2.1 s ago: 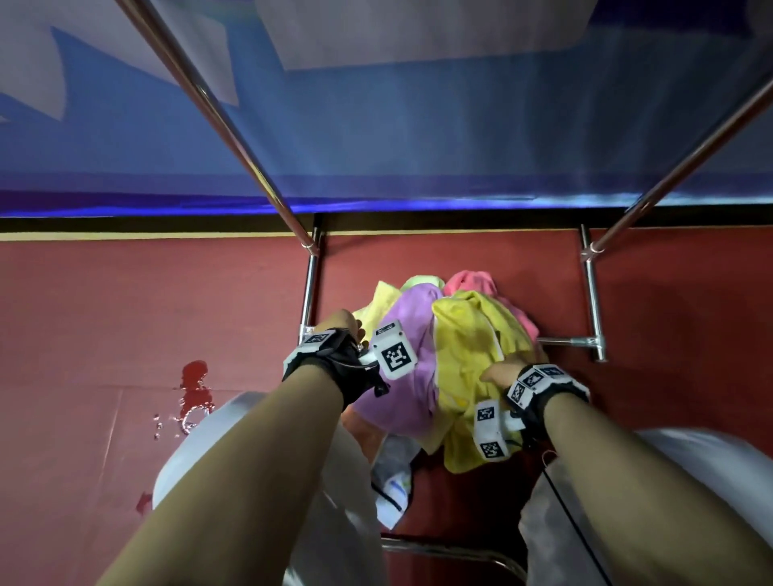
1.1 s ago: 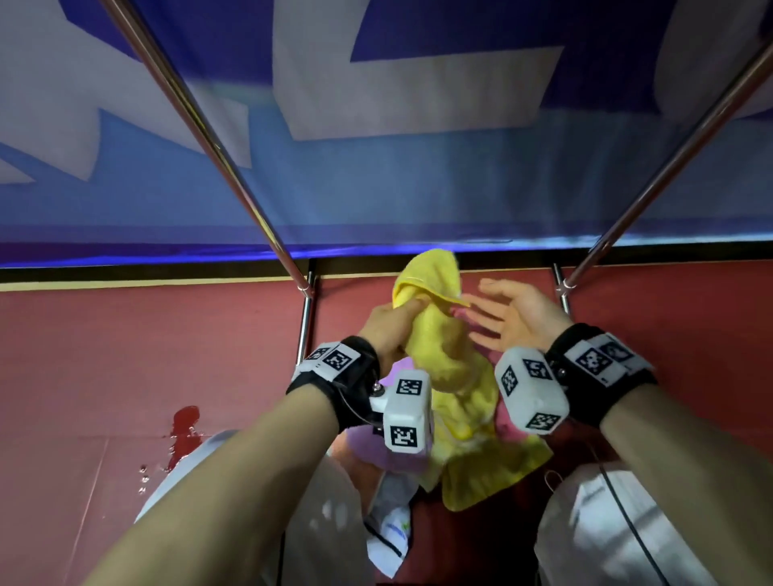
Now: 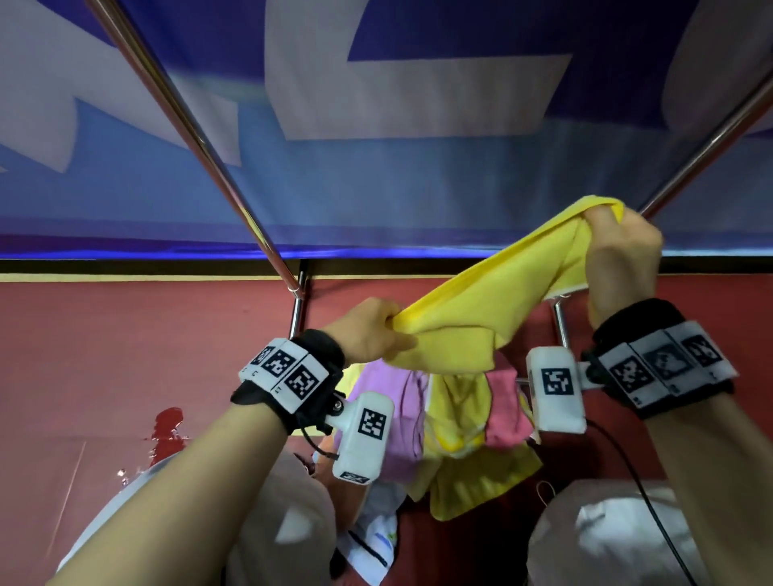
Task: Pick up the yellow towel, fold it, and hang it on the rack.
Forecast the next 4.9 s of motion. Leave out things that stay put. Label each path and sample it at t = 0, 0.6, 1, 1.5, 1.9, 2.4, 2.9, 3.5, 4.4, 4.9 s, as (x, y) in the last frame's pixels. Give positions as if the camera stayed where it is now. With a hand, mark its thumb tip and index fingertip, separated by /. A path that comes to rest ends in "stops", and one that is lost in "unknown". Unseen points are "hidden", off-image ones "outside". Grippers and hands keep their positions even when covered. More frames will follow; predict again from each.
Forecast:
yellow towel: (483, 308) (448, 361) (449, 364) (454, 367) (454, 364) (453, 363) (453, 368) (453, 327) (452, 331) (443, 329)
left hand: (414, 342)/(403, 340) (426, 294)/(423, 303) (412, 286)/(441, 280) (453, 311)/(446, 290) (425, 298)/(426, 281) (428, 294)/(435, 286) (429, 302)/(445, 300) (383, 271)/(399, 268) (388, 262)/(404, 261) (373, 264)/(388, 261)
right hand: (590, 206)/(583, 234) (445, 305)/(444, 276) (444, 288)/(430, 279) (443, 264)/(444, 278) (451, 280)/(451, 294) (455, 280)/(500, 312) (459, 350)/(478, 323) (458, 282)/(459, 279) (501, 297)/(495, 298) (497, 284)/(474, 278)

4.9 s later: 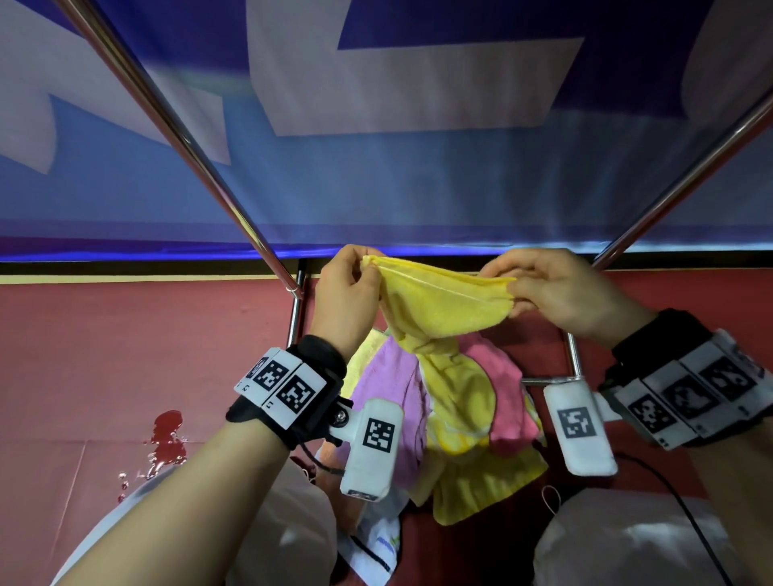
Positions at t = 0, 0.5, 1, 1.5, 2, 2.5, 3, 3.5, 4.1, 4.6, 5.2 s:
yellow towel: (443, 338) (445, 337) (455, 378) (457, 383) (487, 373) (712, 349) hidden hidden hidden hidden hidden
left hand: (369, 269)/(385, 265) (393, 283)/(391, 279) (434, 307)/(429, 300) (440, 307)/(430, 296) (482, 262)/(477, 219) unknown
right hand: (501, 289)/(477, 283) (494, 255)/(507, 264) (444, 300)/(449, 293) (445, 308)/(440, 280) (483, 237)/(493, 229) unknown

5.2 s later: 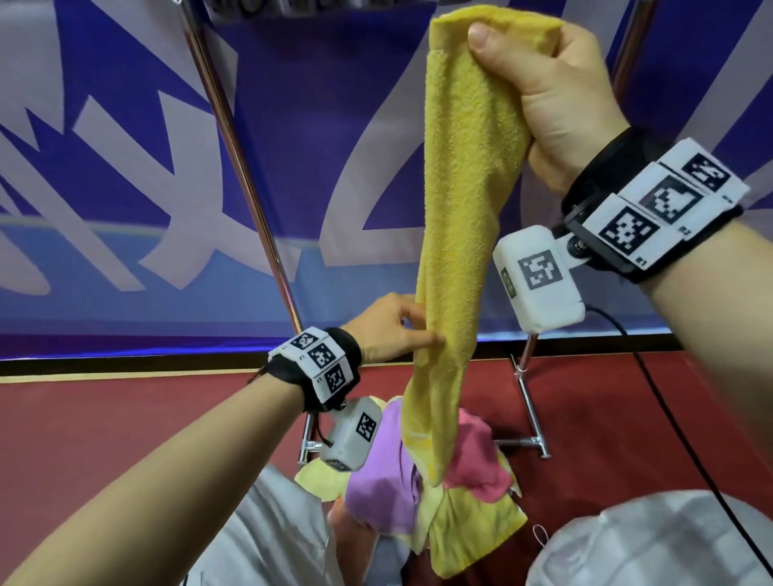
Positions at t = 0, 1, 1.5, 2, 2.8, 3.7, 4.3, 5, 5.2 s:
yellow towel: (459, 224) hidden hidden (476, 212) (487, 222) (486, 211) (490, 203) stops

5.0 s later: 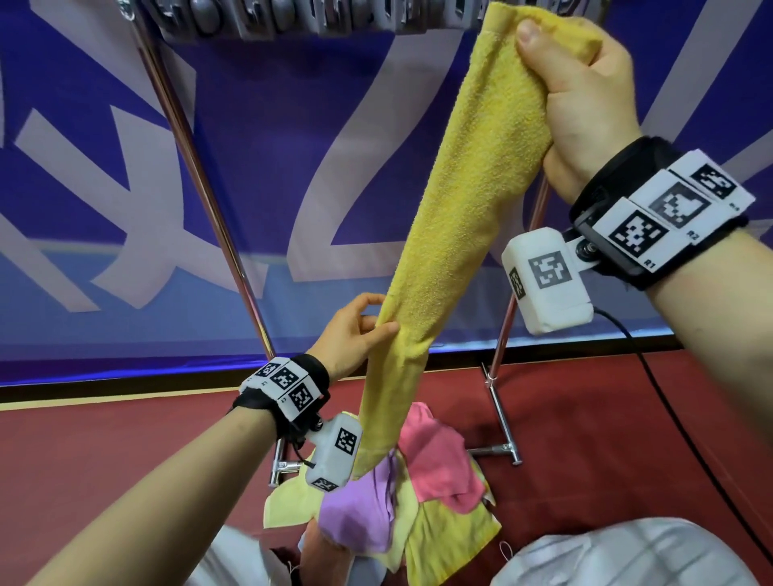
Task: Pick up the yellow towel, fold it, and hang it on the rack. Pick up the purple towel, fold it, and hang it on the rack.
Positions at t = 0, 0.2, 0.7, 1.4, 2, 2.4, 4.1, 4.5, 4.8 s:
yellow towel: (455, 224) (457, 224) (359, 314) (256, 162) (226, 88) (245, 149) (253, 253) stops
left hand: (396, 324)/(394, 313) (380, 326)/(375, 343) (372, 244)/(356, 277) (199, 58)/(226, 129) outside (155, 57)/(154, 70) unknown
right hand: (517, 41)/(525, 43) (536, 47)/(543, 50) (409, 254)/(401, 269) (210, 49)/(202, 85) outside outside/(212, 22) (420, 384)/(417, 385) unknown

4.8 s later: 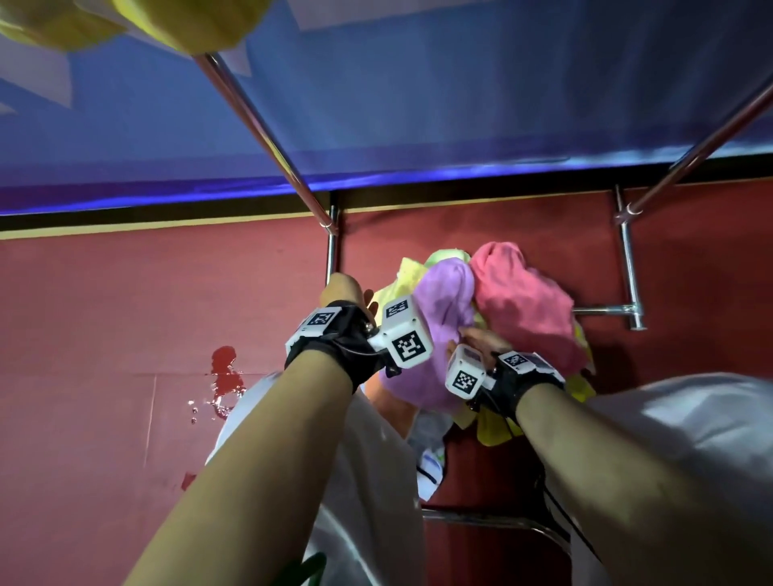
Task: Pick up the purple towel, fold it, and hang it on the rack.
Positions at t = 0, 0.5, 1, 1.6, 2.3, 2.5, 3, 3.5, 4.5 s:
purple towel: (440, 329) (486, 308) (497, 265) (487, 248) (494, 262) (489, 247) (514, 242) (488, 265) (491, 266)
right hand: (457, 332)/(458, 332) (506, 209)/(495, 206) (571, 221)/(559, 183) (555, 141)/(543, 142) (577, 152)/(543, 118) (588, 129)/(584, 83) (648, 111)/(660, 122) (521, 182)/(510, 190) (538, 177)/(517, 175)

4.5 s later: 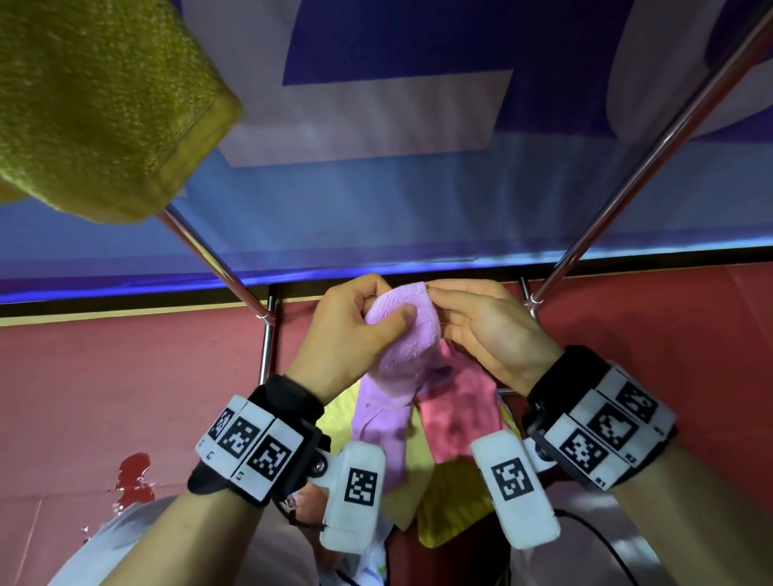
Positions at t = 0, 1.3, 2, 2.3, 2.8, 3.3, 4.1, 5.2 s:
purple towel: (396, 369) (407, 352) (392, 378) (392, 381) (406, 374) hidden hidden hidden
left hand: (412, 310)/(387, 319) (392, 304)/(372, 305) (403, 312)/(393, 283) (401, 312)/(391, 285) (350, 284)/(345, 248) (473, 249)/(437, 147) unknown
right hand: (425, 295)/(404, 295) (477, 262)/(467, 252) (414, 311)/(407, 283) (408, 317)/(399, 286) (435, 281)/(432, 264) unknown

